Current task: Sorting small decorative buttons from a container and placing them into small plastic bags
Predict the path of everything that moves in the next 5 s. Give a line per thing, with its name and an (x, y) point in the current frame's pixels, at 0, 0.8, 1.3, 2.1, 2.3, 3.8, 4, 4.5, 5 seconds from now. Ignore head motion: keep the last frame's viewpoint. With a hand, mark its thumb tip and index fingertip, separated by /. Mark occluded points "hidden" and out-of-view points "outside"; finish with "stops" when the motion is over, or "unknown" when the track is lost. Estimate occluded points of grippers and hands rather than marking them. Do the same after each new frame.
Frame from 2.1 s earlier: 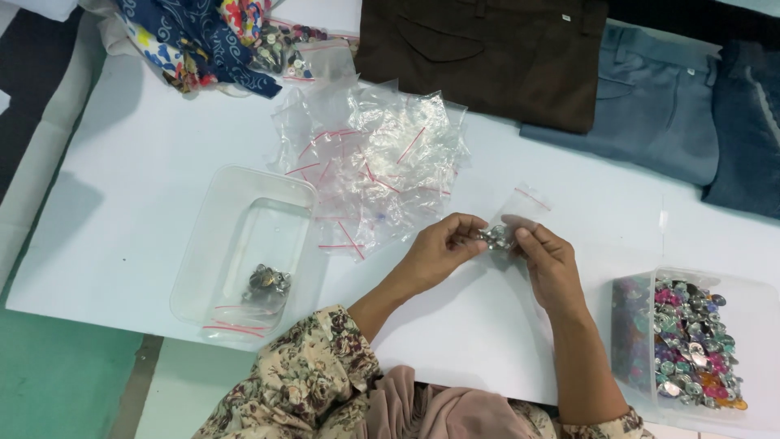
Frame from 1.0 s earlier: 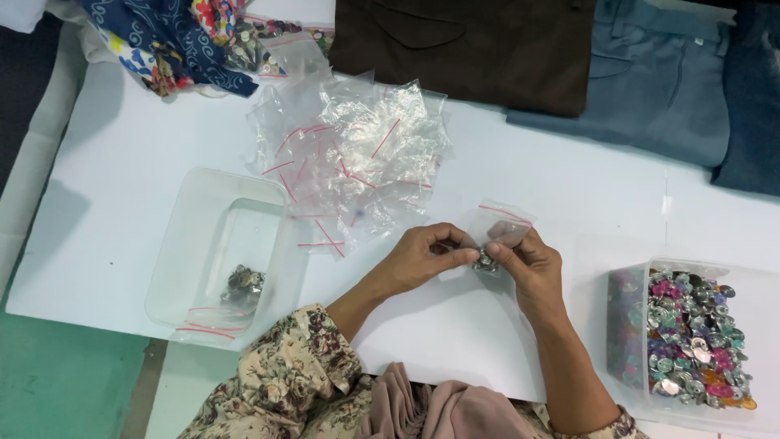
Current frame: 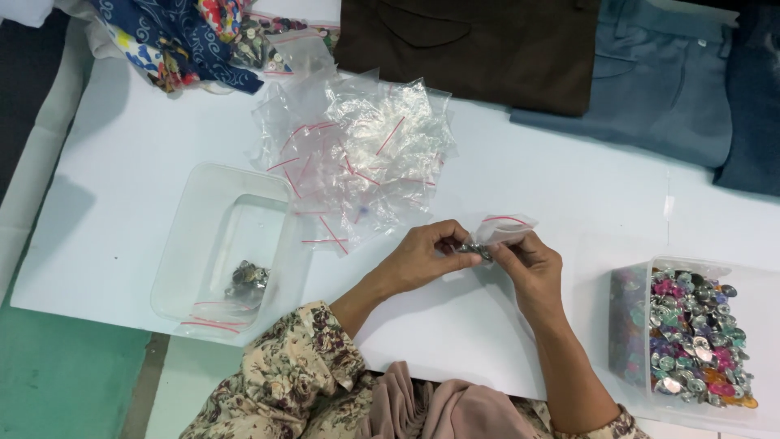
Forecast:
small zip bag of metallic buttons: (496, 239) (482, 234) (478, 235) (488, 239) (486, 245) (483, 238) (486, 234) (490, 235) (497, 239)
left hand: (478, 264)/(471, 249) (473, 244)/(468, 246) (470, 243)/(465, 251) (470, 241)/(469, 244) (470, 245)/(470, 247) (478, 250)/(470, 257) (477, 247)/(470, 251) (474, 244)/(472, 241) (476, 259)/(477, 243)
right hand: (486, 244)/(490, 243) (502, 246)/(521, 213) (490, 253)/(511, 215) (484, 258)/(500, 213) (476, 267)/(492, 214) (501, 240)/(495, 247) (505, 240)/(495, 244) (481, 256)/(483, 249) (489, 247)/(494, 240)

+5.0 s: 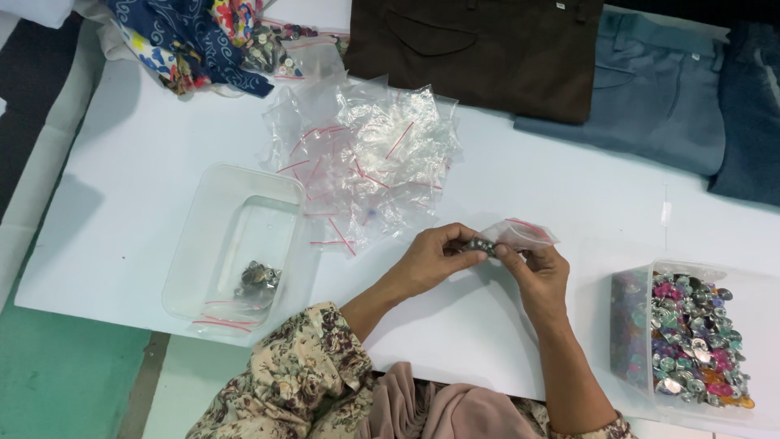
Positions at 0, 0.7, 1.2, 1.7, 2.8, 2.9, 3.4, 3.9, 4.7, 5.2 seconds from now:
small zip bag of metallic buttons: (505, 239) (505, 235) (503, 236) (502, 238) (408, 269) (372, 280) (185, 302) (180, 279) (189, 320) (197, 323)
left hand: (484, 259)/(484, 244) (488, 265)/(487, 243) (487, 256)/(483, 250) (484, 248)/(480, 249) (426, 253)/(426, 244) (394, 261)/(393, 246) (244, 252)/(241, 235) (219, 287)/(198, 251) (211, 298)/(213, 289) (225, 268)/(232, 270)
right hand: (496, 247)/(502, 240) (507, 239)/(503, 254) (509, 238)/(497, 245) (502, 241)/(494, 248) (450, 254)/(450, 251) (430, 256)/(428, 251) (295, 244)/(295, 233) (231, 248)/(237, 245) (240, 286)/(242, 278) (237, 317)/(238, 292)

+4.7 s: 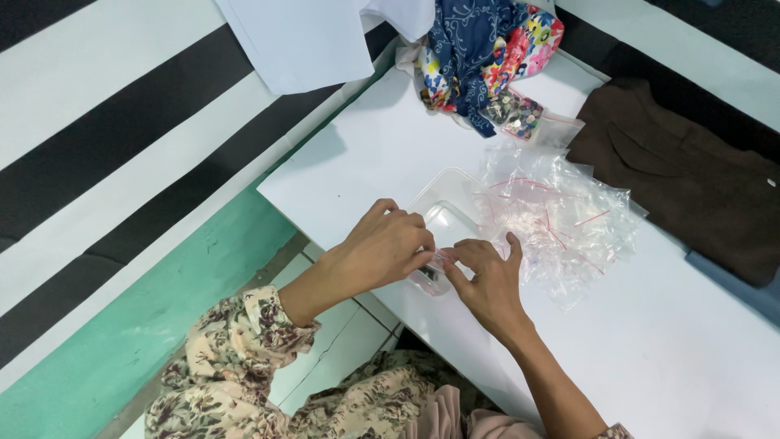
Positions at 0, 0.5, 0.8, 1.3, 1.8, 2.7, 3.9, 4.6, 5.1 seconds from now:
small zip bag of metallic buttons: (434, 263) (428, 266) (417, 261) (400, 252) stops
left hand: (428, 258)/(424, 253) (448, 243)/(432, 247) (460, 251)/(450, 238) (690, 412)/(697, 392) outside outside outside outside outside
right hand: (444, 261)/(442, 257) (443, 281)/(443, 265) (483, 300)/(480, 282) (722, 432)/(727, 405) outside outside outside outside outside

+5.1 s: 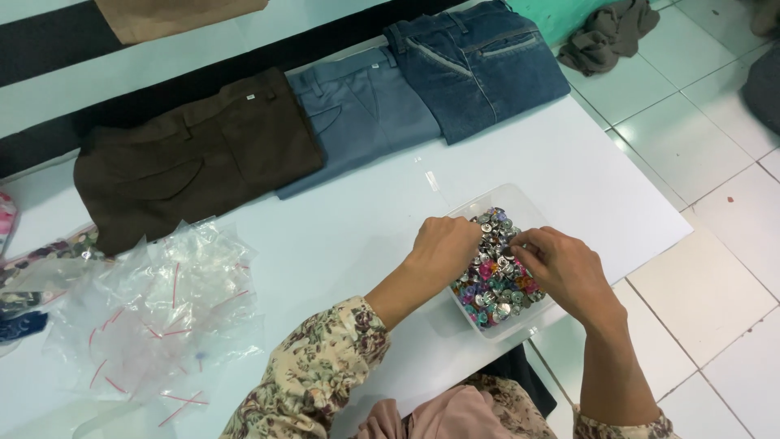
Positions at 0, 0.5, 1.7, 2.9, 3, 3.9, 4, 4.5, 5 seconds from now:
dark oval button: hidden hidden hidden hidden hidden (350, 304) (335, 311) (326, 317) (323, 311)
dark oval button: hidden hidden hidden hidden hidden (372, 298) (353, 306) (333, 303) (333, 303)
left hand: (467, 249)/(461, 250) (467, 265)/(481, 262) (324, 312)/(328, 295) (467, 231)/(469, 236) (468, 231)/(469, 237) (337, 315)/(336, 308) (323, 320)/(322, 316) (315, 318)/(312, 312) (447, 284)/(448, 278)
right hand: (514, 251)/(513, 244) (516, 261)/(516, 254) (350, 300)/(347, 291) (503, 244)/(497, 240) (502, 243)/(496, 240) (376, 301)/(373, 294) (357, 309)/(356, 302) (350, 311)/(348, 303) (488, 263)/(484, 257)

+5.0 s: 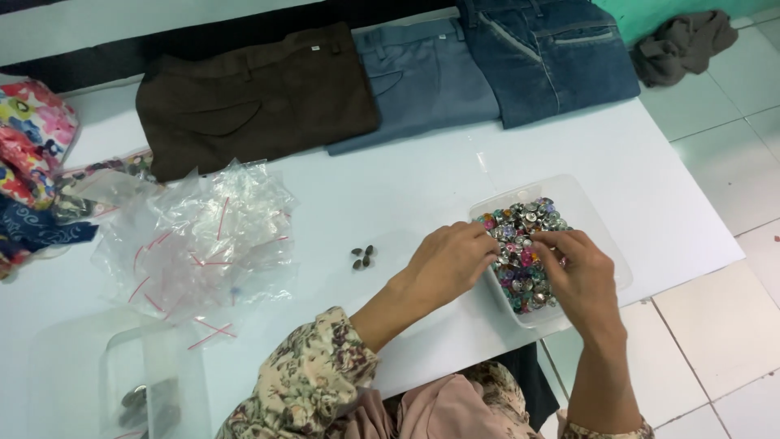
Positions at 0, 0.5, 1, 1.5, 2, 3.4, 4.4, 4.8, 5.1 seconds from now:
dark oval button: hidden hidden hidden hidden hidden (398, 273) (366, 287) (356, 291) (356, 291)
dark oval button: hidden hidden hidden hidden hidden (418, 273) (385, 275) (374, 276) (374, 276)
left hand: (493, 256)/(494, 251) (507, 231)/(507, 229) (524, 215)/(522, 215) (516, 223)/(521, 220) (512, 231)/(523, 233) (395, 273)/(403, 263) (401, 272)/(405, 266) (529, 265)/(528, 260) (554, 264)/(561, 263)
right hand: (538, 243)/(533, 237) (563, 223)/(540, 203) (561, 228)/(532, 210) (596, 266)/(554, 253) (564, 247)/(544, 226) (423, 279)/(420, 248) (444, 290)/(439, 277) (545, 268)/(545, 255) (550, 277)/(555, 268)

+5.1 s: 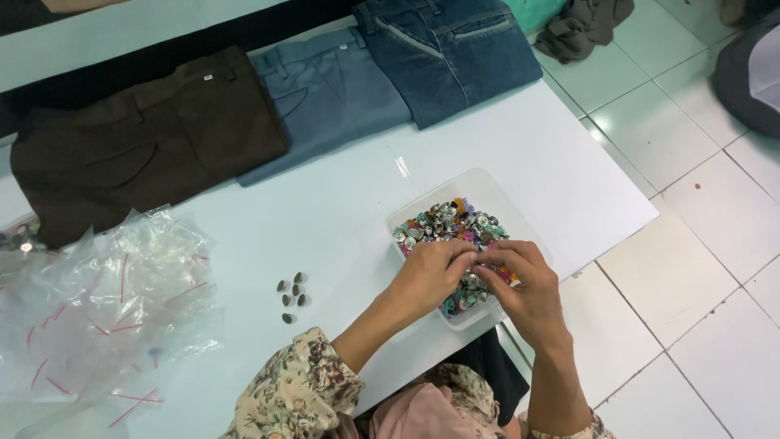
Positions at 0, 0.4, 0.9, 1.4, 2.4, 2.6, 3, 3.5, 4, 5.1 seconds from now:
dark oval button: hidden hidden hidden hidden hidden hidden hidden (524, 242) (522, 243) (324, 334)
left hand: (474, 254)/(483, 251) (458, 255)/(471, 241) (437, 262)/(449, 252) (286, 337)/(287, 331) (403, 285)/(407, 274) (451, 252)/(456, 246) (464, 221)/(472, 217) (493, 226)/(478, 223) (494, 228)/(481, 225) (296, 358)/(303, 349)
right hand: (473, 268)/(477, 257) (491, 241)/(490, 233) (463, 249)/(466, 240) (325, 312)/(322, 305) (453, 276)/(449, 262) (502, 230)/(499, 223) (495, 246)/(495, 242) (534, 246)/(533, 237) (530, 243)/(533, 242) (332, 334)/(330, 325)

